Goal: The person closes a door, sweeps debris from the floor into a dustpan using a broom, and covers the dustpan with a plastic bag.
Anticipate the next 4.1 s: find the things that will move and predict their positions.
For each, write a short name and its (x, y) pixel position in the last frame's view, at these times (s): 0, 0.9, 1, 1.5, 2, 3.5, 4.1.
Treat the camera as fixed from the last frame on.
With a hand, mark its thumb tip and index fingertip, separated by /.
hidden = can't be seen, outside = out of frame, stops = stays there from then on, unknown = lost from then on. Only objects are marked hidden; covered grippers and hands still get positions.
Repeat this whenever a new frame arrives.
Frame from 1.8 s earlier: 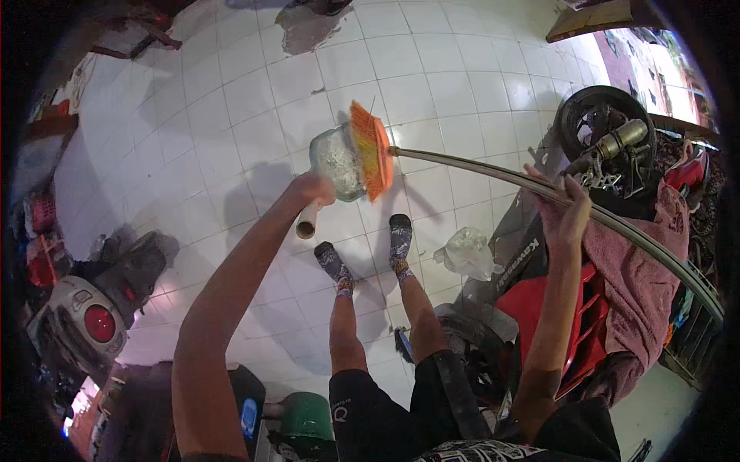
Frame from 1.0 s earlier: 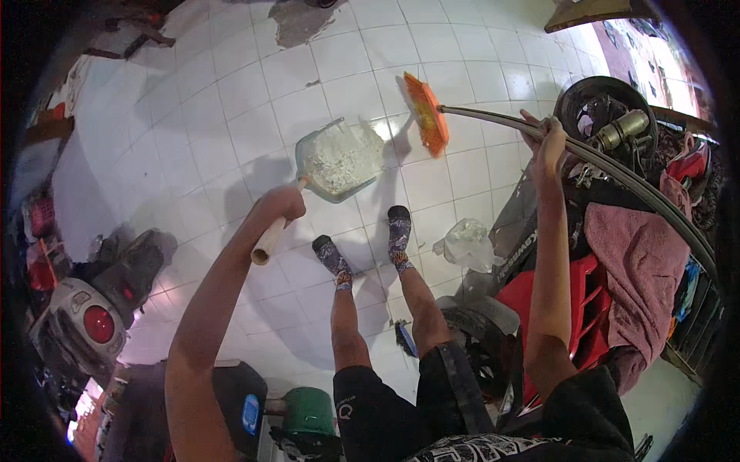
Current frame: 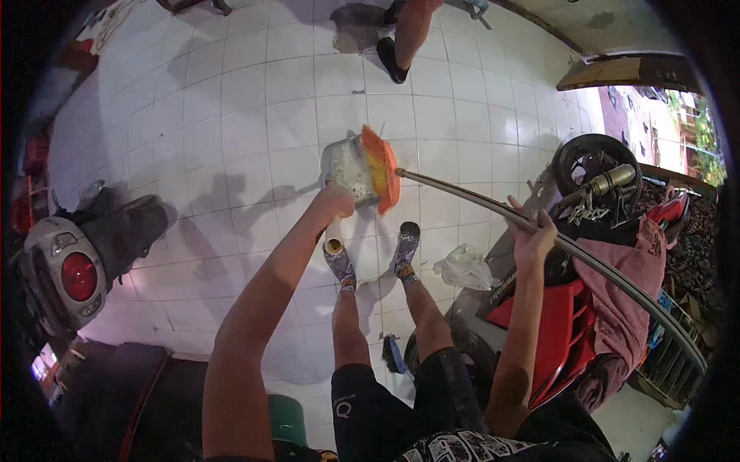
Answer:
orange broom with long metal handle: (383, 170) (422, 157) (422, 154) (384, 194) (352, 238) (348, 233) (336, 257)
gray-blue long-handled dustpan: (348, 171) (340, 242) (343, 247) (338, 239) (330, 247) (331, 254) (334, 261)
left hand: (339, 214)/(341, 210) (334, 277)/(332, 275) (348, 281)/(346, 279) (362, 274)/(363, 271) (357, 278)/(359, 274) (355, 298)/(355, 295) (335, 329)/(331, 327)
right hand: (543, 211)/(535, 218) (550, 159)/(540, 165) (541, 152)/(532, 160) (493, 174)/(486, 186) (515, 231)/(503, 248) (461, 221)/(453, 239) (505, 275)/(493, 293)

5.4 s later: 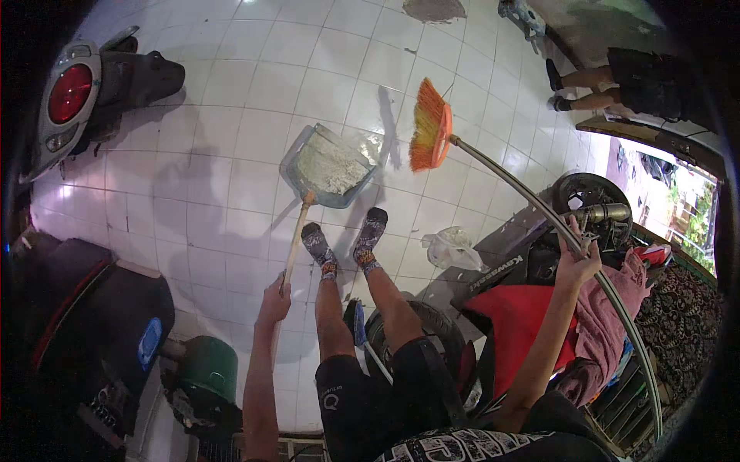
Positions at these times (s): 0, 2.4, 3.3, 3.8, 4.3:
orange broom with long metal handle: (435, 129) (486, 197) (444, 115) (443, 145) (468, 217)
gray-blue long-handled dustpan: (328, 167) (314, 135) (360, 87) (317, 131) (281, 116)
left hand: (287, 284)/(285, 272) (227, 135)/(224, 134) (233, 145)/(233, 155) (252, 166)/(244, 165) (195, 142)/(196, 143)
right hand: (596, 241)/(585, 246) (516, 272)/(499, 273) (468, 232)/(431, 237) (495, 349)/(467, 348) (488, 351)/(470, 352)

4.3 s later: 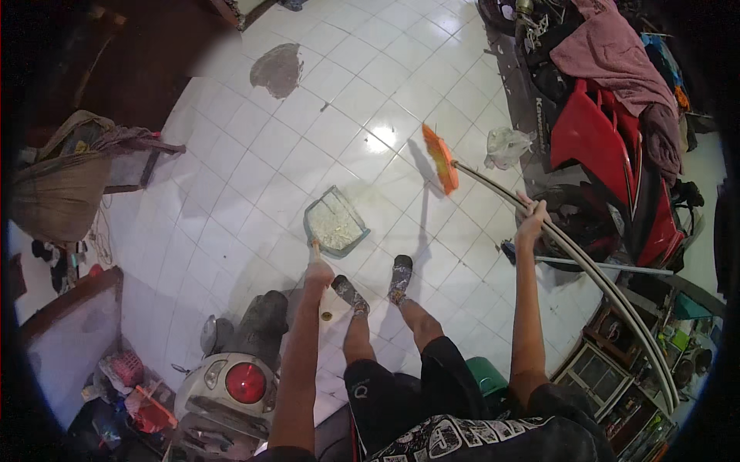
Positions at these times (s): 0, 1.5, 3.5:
orange broom with long metal handle: (442, 161) (374, 182) (454, 165)
gray-blue long-handled dustpan: (335, 224) (311, 226) (380, 213)
left hand: (319, 273)/(320, 274) (298, 270)/(298, 268) (382, 290)/(383, 297)
right hand: (544, 199)/(532, 213) (417, 198)/(410, 211) (568, 175)/(560, 187)

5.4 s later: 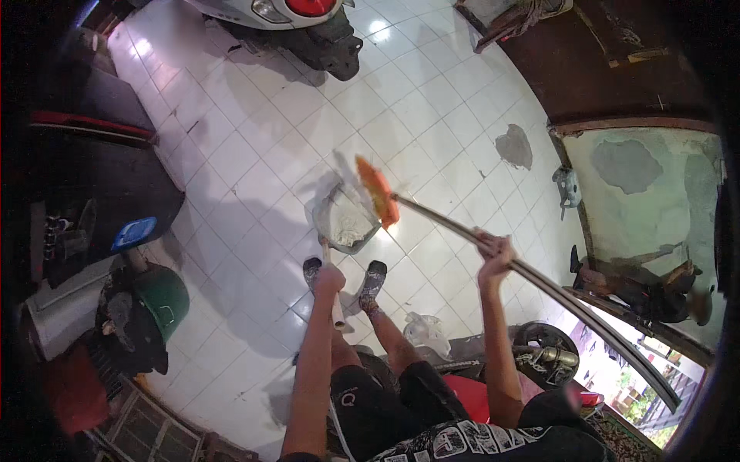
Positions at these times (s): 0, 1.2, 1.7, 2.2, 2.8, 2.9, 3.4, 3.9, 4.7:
orange broom with long metal handle: (379, 193) (436, 173) (365, 212) (374, 220) (458, 189) (462, 193) (461, 220) (461, 220) (472, 206)
gray-blue long-handled dustpan: (345, 217) (357, 229) (358, 237) (368, 238) (359, 232) (356, 232) (362, 232) (337, 199) (340, 173)
left hand: (340, 275)/(336, 275) (347, 289)/(344, 288) (353, 280)/(346, 280) (363, 289)/(360, 290) (330, 333)/(327, 331) (327, 334)/(322, 330) (323, 330)/(317, 325) (252, 262)/(248, 253) (256, 167)/(258, 164)
right hand: (510, 237)/(490, 249) (475, 196)/(461, 209) (422, 233)/(415, 254) (477, 258)/(464, 273) (566, 297)/(551, 302) (564, 299)/(551, 301) (551, 313)/(539, 313) (530, 321)/(518, 320) (514, 283)/(501, 279)

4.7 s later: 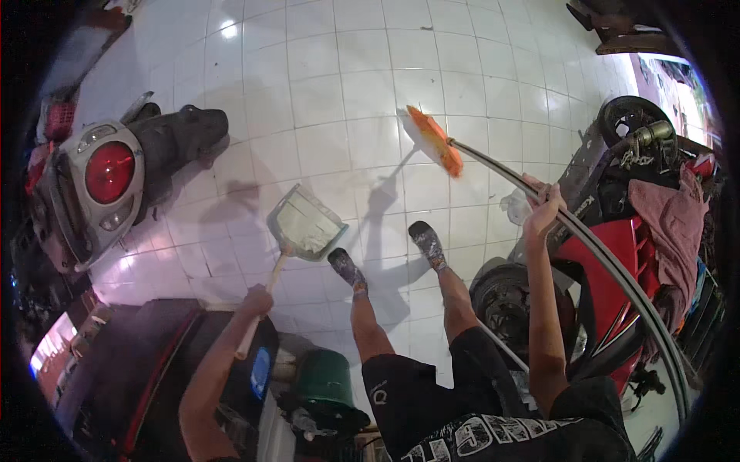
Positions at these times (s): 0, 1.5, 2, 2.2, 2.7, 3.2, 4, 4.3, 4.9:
orange broom with long metal handle: (437, 141) (360, 166) (405, 208) (403, 201) (328, 167) (273, 179) (298, 268) (320, 315) (283, 220)
gray-blue long-handled dustpan: (306, 224) (299, 235) (280, 249) (294, 261) (299, 250) (310, 279) (347, 294) (357, 296) (346, 299)
left hand: (263, 312)/(261, 308) (263, 327)/(263, 325) (294, 359)/(294, 357) (311, 370)/(311, 368) (351, 350)/(346, 346) (368, 364)/(368, 360) (396, 339)/(395, 340) (403, 341)/(405, 342) (406, 359)/(404, 358)
right hand: (557, 184)/(540, 192) (530, 304)/(509, 315) (542, 287)/(526, 293) (543, 270)/(527, 273) (515, 200)/(499, 220) (358, 121)/(357, 149) (342, 265)/(356, 277) (410, 297)/(424, 312) (493, 252)/(480, 278)

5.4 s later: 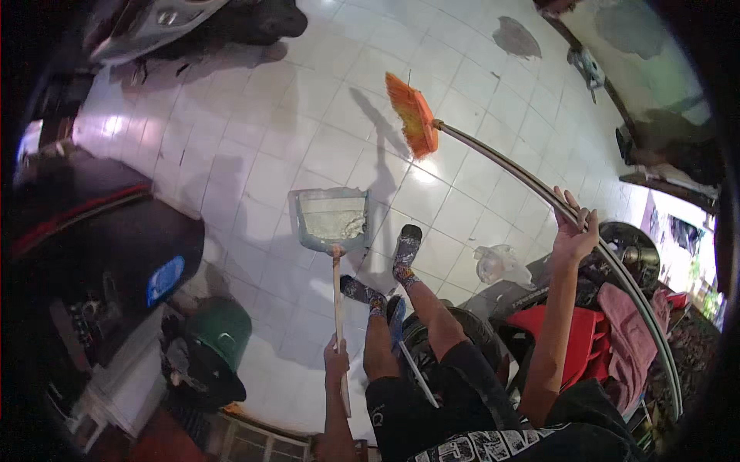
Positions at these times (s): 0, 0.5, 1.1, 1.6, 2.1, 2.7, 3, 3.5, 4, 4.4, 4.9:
orange broom with long metal handle: (416, 119) (482, 147) (522, 185) (523, 184) (504, 187) stops
gray-blue long-handled dustpan: (331, 219) (307, 162) (413, 116) (457, 119) (482, 127) (472, 135) (494, 148) (480, 137) (474, 152) (461, 147) (439, 141)
translucent white plastic bag: (501, 266) (501, 266) (501, 266) (501, 266) (500, 251) (506, 256) (499, 256) (474, 226) (469, 226) (474, 230) (469, 237)
left hand: (345, 342)/(340, 335) (291, 306)/(295, 311) (327, 222)/(321, 219) (370, 163)/(360, 152) (419, 172)/(404, 159) (396, 170)/(375, 161) (435, 160)/(414, 157) (387, 152)/(379, 157) (372, 189)/(358, 191) (343, 203)/(332, 184) (303, 210)/(297, 189)
right hand: (597, 211)/(581, 222) (572, 226)/(563, 226) (586, 265)/(581, 262) (581, 268)/(573, 265) (496, 261)/(504, 257) (507, 279)/(509, 276) (502, 279)/(504, 278) (469, 231)/(470, 235) (465, 247)/(467, 252) (479, 247)/(484, 261) (476, 231)/(475, 231)

